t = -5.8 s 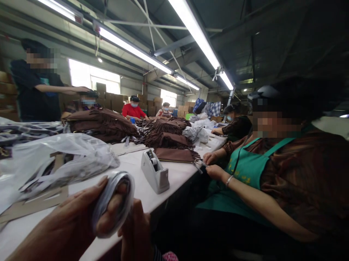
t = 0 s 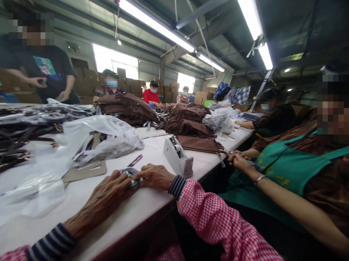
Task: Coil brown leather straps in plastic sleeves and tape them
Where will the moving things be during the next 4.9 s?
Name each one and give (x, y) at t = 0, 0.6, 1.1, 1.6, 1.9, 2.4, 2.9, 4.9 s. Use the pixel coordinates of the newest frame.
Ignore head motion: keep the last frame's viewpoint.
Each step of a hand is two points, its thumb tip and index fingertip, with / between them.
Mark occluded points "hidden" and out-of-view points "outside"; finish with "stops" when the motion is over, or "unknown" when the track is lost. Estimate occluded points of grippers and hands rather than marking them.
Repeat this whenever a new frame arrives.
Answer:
brown leather strap in plastic sleeve: (130, 177) (118, 171) (87, 168) (46, 164) (17, 161) (60, 164) (95, 167) (127, 186)
tan and white paper strip: hidden hidden hidden hidden (82, 175) (83, 175) (110, 182) (141, 184)
left hand: (130, 188)/(134, 187) (119, 175)/(114, 181) unknown
right hand: (139, 186)/(134, 182) (150, 197)/(145, 201) (105, 190)/(102, 189) (58, 193)/(64, 191) (91, 171)/(94, 166) (101, 176)/(104, 177) (128, 173)/(127, 175) (152, 196)/(152, 199)

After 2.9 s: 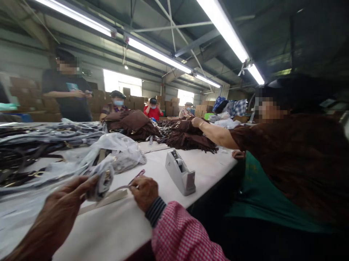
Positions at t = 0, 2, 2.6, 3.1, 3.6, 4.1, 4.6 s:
brown leather strap in plastic sleeve: (101, 181) (129, 201) (136, 198) (140, 196) (139, 198) (137, 205) (136, 205)
tan and white paper strip: (112, 197) (143, 199) (137, 209) (140, 211) (144, 213) (141, 203) (142, 206)
left hand: (100, 175)/(99, 184) (128, 190)/(131, 192) unknown
right hand: (130, 188)/(129, 190) (154, 211)/(154, 215) (140, 216)/(142, 216) (145, 218)/(143, 218) (144, 210)/(141, 212) (140, 213)/(143, 206) (138, 216)/(138, 206)

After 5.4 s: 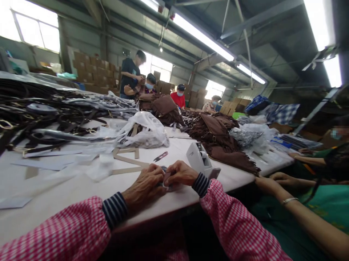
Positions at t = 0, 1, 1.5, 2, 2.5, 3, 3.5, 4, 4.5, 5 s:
brown leather strap in plastic sleeve: (163, 176) (160, 175) (160, 174) (161, 174) (162, 174) (163, 171) (163, 166) (165, 178) (163, 176) (162, 175)
tan and white paper strip: (166, 179) (164, 174) (164, 176) (164, 175) (162, 174) (169, 203) (175, 180) (171, 172) (178, 172) (176, 173)
left hand: (168, 190)/(169, 187) (166, 185)/(165, 183) (168, 189)/(161, 185) (167, 187)/(158, 185) (162, 184)/(157, 183) (165, 179)/(162, 179) (165, 174)/(163, 173) (166, 184)/(168, 180) (168, 185)/(179, 186) (168, 186)/(177, 186)
right hand: (164, 186)/(165, 183) (165, 181)/(162, 172) (161, 186)/(167, 173) (164, 181)/(167, 185) (168, 194)/(170, 198) (177, 213)/(171, 227) (181, 200)/(177, 207) (175, 187)/(175, 191) (177, 169)/(179, 173) (176, 171)/(181, 170)

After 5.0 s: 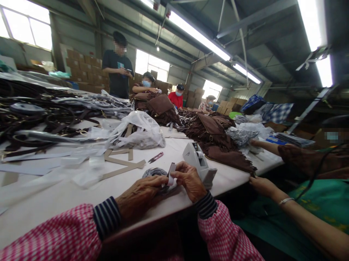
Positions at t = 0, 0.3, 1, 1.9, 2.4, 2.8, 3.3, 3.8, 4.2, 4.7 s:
brown leather strap in plastic sleeve: (155, 178) (155, 178) (159, 181) (166, 187) (163, 186) (158, 182) (154, 180) (155, 180) (161, 187) (160, 188)
tan and white paper strip: (171, 175) (171, 175) (175, 171) (168, 171) (173, 163) (170, 182) (166, 177) (165, 178) (164, 175) hidden
pink thread snips: (156, 157) (156, 157) (156, 157) (156, 157) (156, 157) (156, 157) (156, 157) (154, 159) (174, 150) hidden
left hand: (162, 189)/(172, 188) (162, 191)/(171, 193) (161, 192)/(168, 196) (164, 201)/(171, 196) (165, 199)/(167, 201) (159, 191)/(164, 191) (158, 190)/(165, 190) (158, 190)/(164, 191) (158, 190)/(159, 192) (161, 190)/(164, 189)
right hand: (170, 173)/(176, 171) (171, 173)/(178, 167) (174, 168)/(179, 167) (165, 173)/(168, 169) (173, 160)/(176, 154) (170, 179)/(168, 165) (164, 175)/(164, 164) (158, 161)/(152, 160) (173, 156)/(169, 155) (168, 185)/(163, 181)

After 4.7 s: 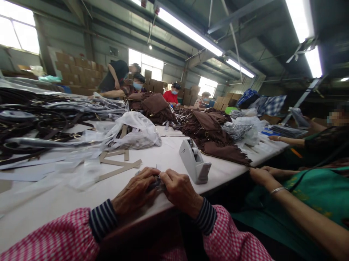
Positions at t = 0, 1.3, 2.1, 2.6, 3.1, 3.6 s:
brown leather strap in plastic sleeve: (156, 185) (152, 174) (152, 175) (152, 172) (153, 175) (154, 177)
pink thread snips: hidden (172, 168) (164, 175) (161, 172) (162, 173) (159, 169)
left hand: (157, 187)/(160, 186) (155, 181)/(156, 180) (154, 180)/(154, 182) (155, 179)/(152, 182) (154, 182)/(152, 184) (155, 184)/(153, 186)
right hand: (164, 182)/(159, 179) (169, 158)/(167, 173) (158, 167)/(163, 173) (154, 164)/(160, 167) (155, 166)/(161, 168) (154, 161)/(160, 163)

